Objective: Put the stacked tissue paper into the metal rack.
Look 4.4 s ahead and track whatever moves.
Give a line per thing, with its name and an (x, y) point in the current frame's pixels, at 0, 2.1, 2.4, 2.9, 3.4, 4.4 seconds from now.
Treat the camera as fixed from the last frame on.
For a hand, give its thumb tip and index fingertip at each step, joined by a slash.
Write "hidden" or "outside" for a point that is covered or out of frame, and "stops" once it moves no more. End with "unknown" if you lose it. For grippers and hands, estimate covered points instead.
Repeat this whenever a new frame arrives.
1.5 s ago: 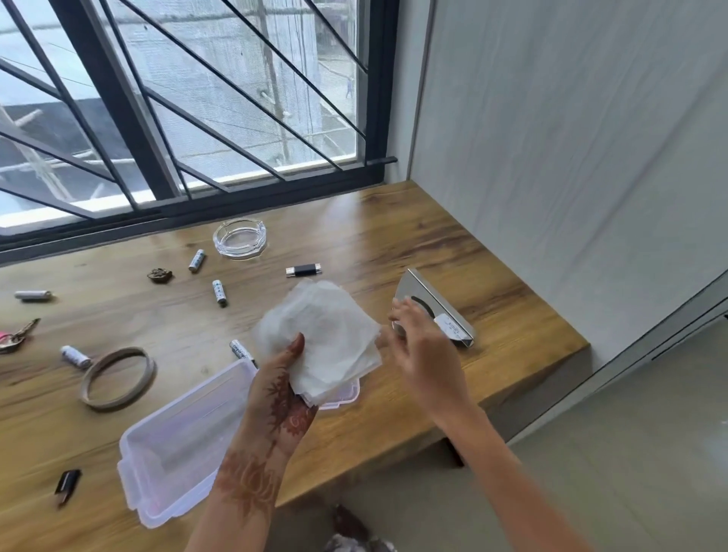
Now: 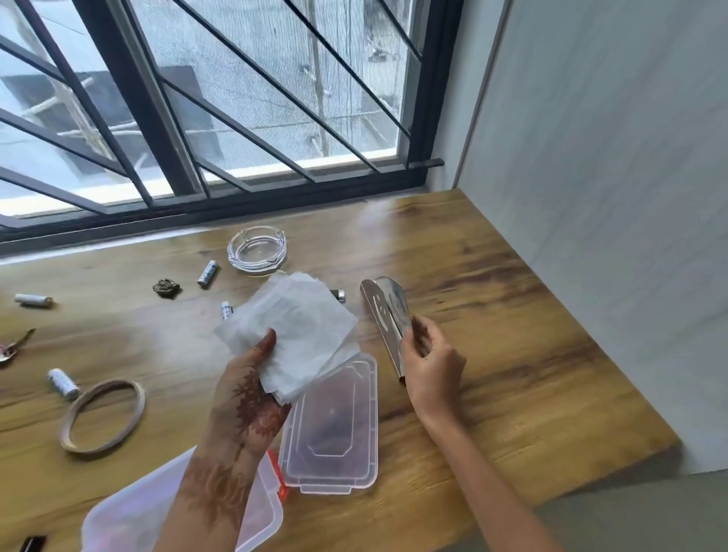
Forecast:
stack of white tissue paper: (291, 332) (365, 280) (365, 284) (376, 302) (384, 304) (412, 272)
metal napkin rack: (387, 319) (398, 284) (401, 287) (402, 302) (402, 305) (417, 289)
left hand: (283, 326)/(298, 316) (383, 264)/(390, 267) (378, 269)/(388, 271) (369, 278)/(388, 276) (358, 277)/(378, 263) (411, 317)/(435, 312)
right hand: (408, 328)/(411, 313) (391, 324)/(398, 291) (402, 314)/(397, 306) (414, 334)/(406, 324) (403, 344)/(410, 325) (408, 319)/(426, 297)

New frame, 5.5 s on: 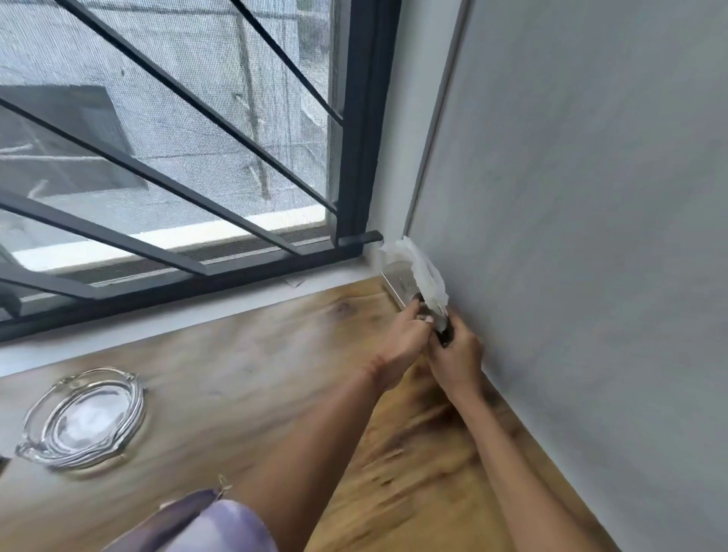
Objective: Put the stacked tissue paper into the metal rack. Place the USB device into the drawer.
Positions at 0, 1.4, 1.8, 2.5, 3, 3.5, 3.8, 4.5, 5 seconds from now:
black USB drive with two silver ends: (193, 515) (193, 515) (193, 515) (193, 515) (193, 515) (193, 515) (183, 517) (199, 485) outside
left hand: (429, 333)/(439, 310) outside/(230, 536) unknown
right hand: (422, 319)/(426, 308) outside/(343, 471) unknown

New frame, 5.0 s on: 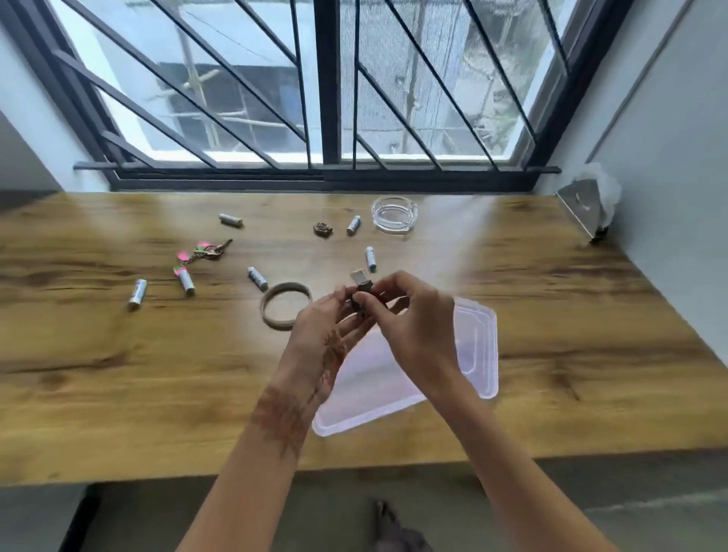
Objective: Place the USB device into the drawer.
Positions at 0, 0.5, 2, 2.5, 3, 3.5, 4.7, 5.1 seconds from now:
black USB drive with two silver ends: (364, 288) (317, 509) outside outside outside outside outside outside
wooden drawer: (390, 487) (390, 487) (489, 475) (490, 513) (492, 521) outside outside outside
left hand: (345, 285)/(372, 287) (313, 499)/(332, 497) (324, 542)/(342, 524) outside/(356, 533) outside outside outside outside
right hand: (359, 293)/(370, 294) (296, 539)/(302, 504) (477, 530)/(411, 512) outside/(422, 494) outside/(423, 529) outside outside outside

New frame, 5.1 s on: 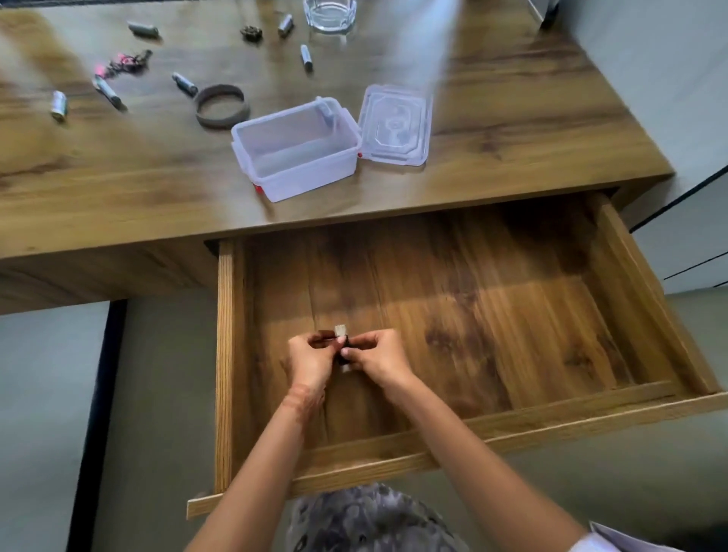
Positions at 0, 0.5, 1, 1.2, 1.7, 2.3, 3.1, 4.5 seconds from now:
wooden drawer: (449, 336) (449, 336) (449, 336) (449, 336) (457, 359) (443, 317) (416, 235) (388, 226)
left hand: (345, 336)/(338, 332) (313, 335)/(307, 335) (303, 342)/(295, 335) (318, 359)/(309, 353) (363, 509)/(307, 458) (334, 473)/(302, 396) (308, 301)/(268, 220) (301, 222)/(225, 173)
right hand: (336, 354)/(343, 347) (348, 340)/(351, 334) (346, 338)/(352, 331) (369, 352)/(371, 340) (414, 502)/(446, 431) (398, 460)/(437, 376) (391, 278)/(411, 197) (381, 210)/(427, 157)

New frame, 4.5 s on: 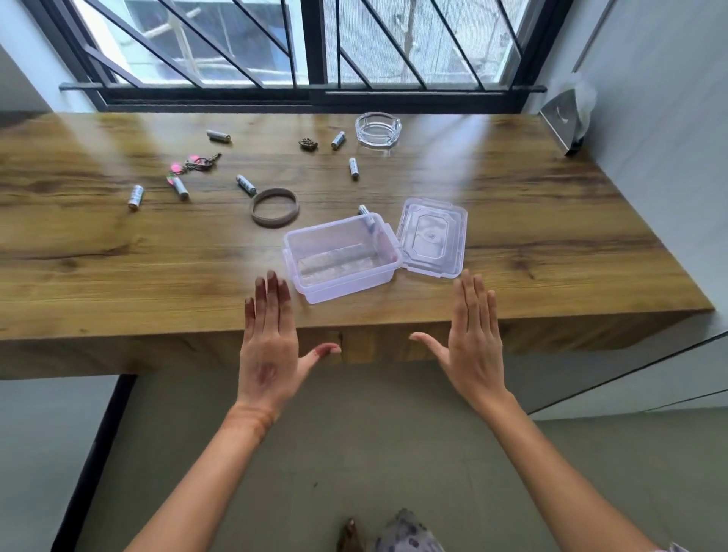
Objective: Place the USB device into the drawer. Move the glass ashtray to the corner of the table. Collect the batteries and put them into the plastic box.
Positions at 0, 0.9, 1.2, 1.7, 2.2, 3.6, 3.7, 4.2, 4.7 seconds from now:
glass ashtray: (378, 130) (378, 130) (379, 131) (387, 124) (473, 117) (518, 138) stops
left hand: (337, 333)/(272, 279) (374, 116)/(352, 86) (369, 128)/(357, 114) (377, 122)/(375, 100) (460, 122)/(465, 95) (527, 137)/(535, 126) (523, 135)/(531, 120) (483, 122)/(468, 104) (359, 173)/(347, 155)
right hand: (415, 324)/(463, 277) (396, 113)/(413, 95) (392, 133)/(395, 121) (396, 132)/(402, 113) (465, 128)/(491, 100) (533, 132)/(547, 110) (532, 130)/(548, 107) (488, 117)/(497, 94) (375, 184)/(383, 182)

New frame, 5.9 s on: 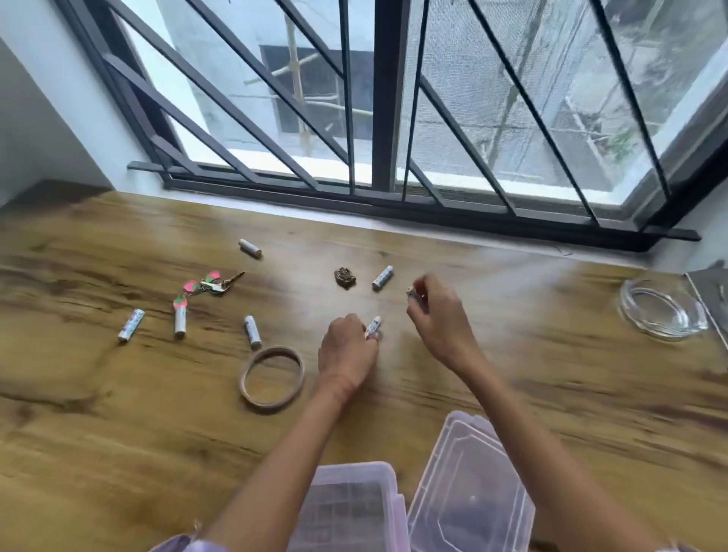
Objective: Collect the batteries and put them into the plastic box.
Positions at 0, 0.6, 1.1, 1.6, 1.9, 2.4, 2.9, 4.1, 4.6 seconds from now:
white AA battery: (416, 297) (377, 288) (389, 318) (389, 315) (388, 328) (352, 434) (296, 528) (315, 543) (294, 534)
white AA battery: (372, 329) (226, 321) (237, 328) (249, 320) (244, 324) (219, 434) (192, 528) outside outside
white AA battery: (383, 278) (378, 282) (389, 310) (382, 315) (379, 335) (337, 422) (315, 529) (326, 526) (308, 517)
white AA battery: (253, 331) (253, 331) (253, 331) (259, 319) (255, 327) (241, 414) (227, 498) (276, 543) (276, 543)
left hand: (377, 326)/(359, 330) (229, 323)/(224, 332) (240, 330)/(229, 340) (267, 319)/(238, 327) (259, 318)/(241, 329) (236, 404)/(246, 414) (218, 502)/(227, 504) (260, 506)/(263, 477) (233, 501)/(232, 474)
right hand: (413, 299)/(413, 297) (383, 283)/(383, 281) (391, 312)/(393, 301) (386, 322)/(386, 307) (376, 335)/(377, 323) (338, 419)/(330, 418) (282, 534)/(283, 522) (306, 536)/(307, 514) (322, 532)/(333, 487)

